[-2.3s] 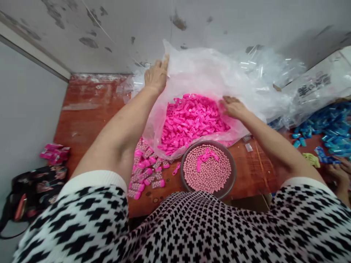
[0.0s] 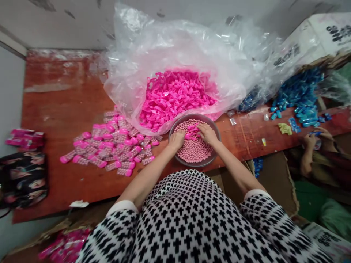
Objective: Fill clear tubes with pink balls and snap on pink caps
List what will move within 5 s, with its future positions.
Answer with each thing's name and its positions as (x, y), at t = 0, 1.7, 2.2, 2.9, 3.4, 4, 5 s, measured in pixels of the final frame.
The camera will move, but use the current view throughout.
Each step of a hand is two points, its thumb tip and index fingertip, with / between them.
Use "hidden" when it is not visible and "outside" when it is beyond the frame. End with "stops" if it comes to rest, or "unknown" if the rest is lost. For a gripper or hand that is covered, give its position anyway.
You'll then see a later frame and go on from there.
clear plastic tube: (233, 121) hidden (208, 147) (192, 151) (193, 148) (189, 144) (190, 139)
left hand: (183, 135)/(183, 135) (196, 156)/(195, 154) (202, 157)/(204, 150) (180, 160)/(181, 154) (192, 151)/(191, 147) (189, 146)/(187, 142) (191, 139)/(192, 135)

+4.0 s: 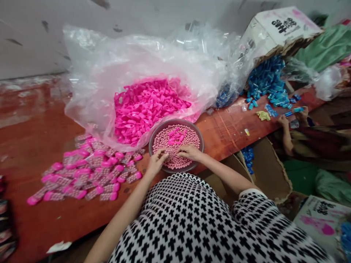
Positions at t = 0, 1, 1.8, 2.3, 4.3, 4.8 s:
clear plastic tube: (169, 153) (167, 147) (168, 146) (166, 150) (128, 158) hidden
clear plastic tube: (210, 111) (210, 111) (210, 111) (210, 111) hidden (209, 119)
pink cap: hidden (178, 142) (174, 139) (170, 149) (131, 155) hidden
left hand: (168, 155)/(168, 151) (167, 147)/(169, 142) (167, 150)/(171, 145) (168, 151)/(171, 147) (133, 159)/(131, 154) (159, 156)/(160, 151)
right hand: (177, 155)/(175, 153) (181, 146)/(182, 145) (176, 144)/(170, 135) (173, 151)/(166, 146) unknown

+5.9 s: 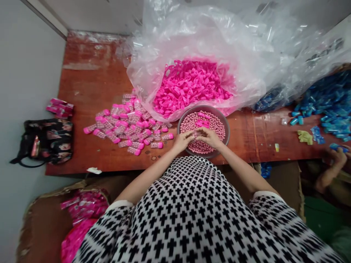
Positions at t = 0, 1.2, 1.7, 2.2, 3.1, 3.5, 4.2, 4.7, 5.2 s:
clear plastic tube: (195, 135) (196, 132) (190, 131) (188, 127) (194, 127) (193, 131) (192, 130) (197, 133) hidden
pink cap: hidden hidden (200, 124) (199, 122) (198, 123) (197, 131) (197, 131) (195, 135) hidden
left hand: (194, 137)/(196, 131) (196, 135)/(198, 131) (191, 134)/(192, 131) (190, 129)/(190, 127) (195, 130)/(196, 126) (195, 133)/(198, 130) (192, 132)/(194, 129) (193, 136)/(195, 133) unknown
right hand: (197, 138)/(196, 131) (199, 136)/(195, 131) (201, 133)/(200, 129) (199, 124)/(197, 124) (201, 126)/(197, 118) (199, 134)/(195, 129) (203, 129)/(199, 128) (195, 133)/(192, 133) (212, 122)/(210, 122)

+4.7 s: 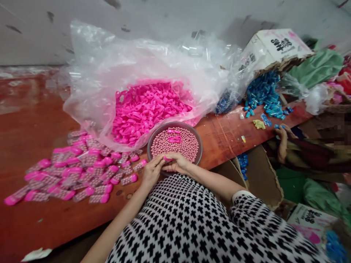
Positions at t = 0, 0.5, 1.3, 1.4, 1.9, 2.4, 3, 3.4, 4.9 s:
right hand: (165, 157)/(164, 157) (182, 137)/(181, 137) (175, 123)/(174, 124) (182, 124)/(182, 125) (212, 117)/(212, 117) unknown

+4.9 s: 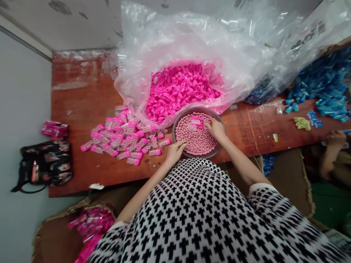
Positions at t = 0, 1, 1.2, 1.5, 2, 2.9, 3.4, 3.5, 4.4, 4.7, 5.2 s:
clear plastic tube: (207, 123) (194, 139) (189, 139) (191, 139) (192, 142) (193, 133) (189, 135) (188, 136) (187, 140) (186, 139) (184, 137)
pink cap: hidden hidden hidden hidden hidden (199, 131) (195, 133) (194, 132) (189, 136) (188, 135) (187, 133)
left hand: (186, 144)/(188, 142) (182, 139)/(183, 136) (185, 142)/(185, 136) (190, 140)/(191, 136) (190, 146)/(191, 142) (192, 134)/(193, 132) (189, 137)/(189, 134) (190, 137)/(190, 134) (190, 141)/(191, 144) (192, 146)/(193, 149) (186, 139)/(187, 135)
right hand: (206, 124)/(208, 123) (197, 141)/(196, 141) (191, 142)/(191, 140) (192, 143)/(194, 137) (196, 143)/(193, 139) (201, 133)/(199, 128) (196, 137)/(194, 129) (195, 138)/(192, 131) (196, 140)/(190, 136) (191, 148)/(180, 140) (183, 145)/(185, 127)

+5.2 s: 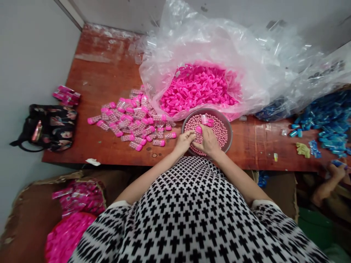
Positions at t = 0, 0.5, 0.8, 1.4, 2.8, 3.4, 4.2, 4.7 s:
clear plastic tube: (195, 134) (184, 134) (143, 115) hidden hidden hidden hidden hidden
clear plastic tube: (205, 119) (205, 119) (204, 119) (204, 140) (195, 136) (196, 132) (196, 140) (199, 139)
pink cap: (199, 130) (188, 130) (145, 109) hidden hidden hidden hidden hidden
pink cap: hidden hidden hidden (210, 127) (211, 125) (209, 124) (202, 136) (203, 139)
left hand: (197, 135)/(198, 133) (185, 134)/(185, 132) (149, 117)/(144, 112) (202, 141)/(204, 141) (197, 138)/(196, 135) (198, 133)/(198, 131) (200, 142)/(202, 141) (199, 141)/(200, 140)
right hand: (193, 141)/(198, 124) (189, 140)/(193, 124) (204, 119)/(208, 115) (206, 142)/(205, 140) (215, 126)/(213, 125) (210, 127)/(210, 125) (203, 143)/(202, 140) (202, 143)/(196, 131)

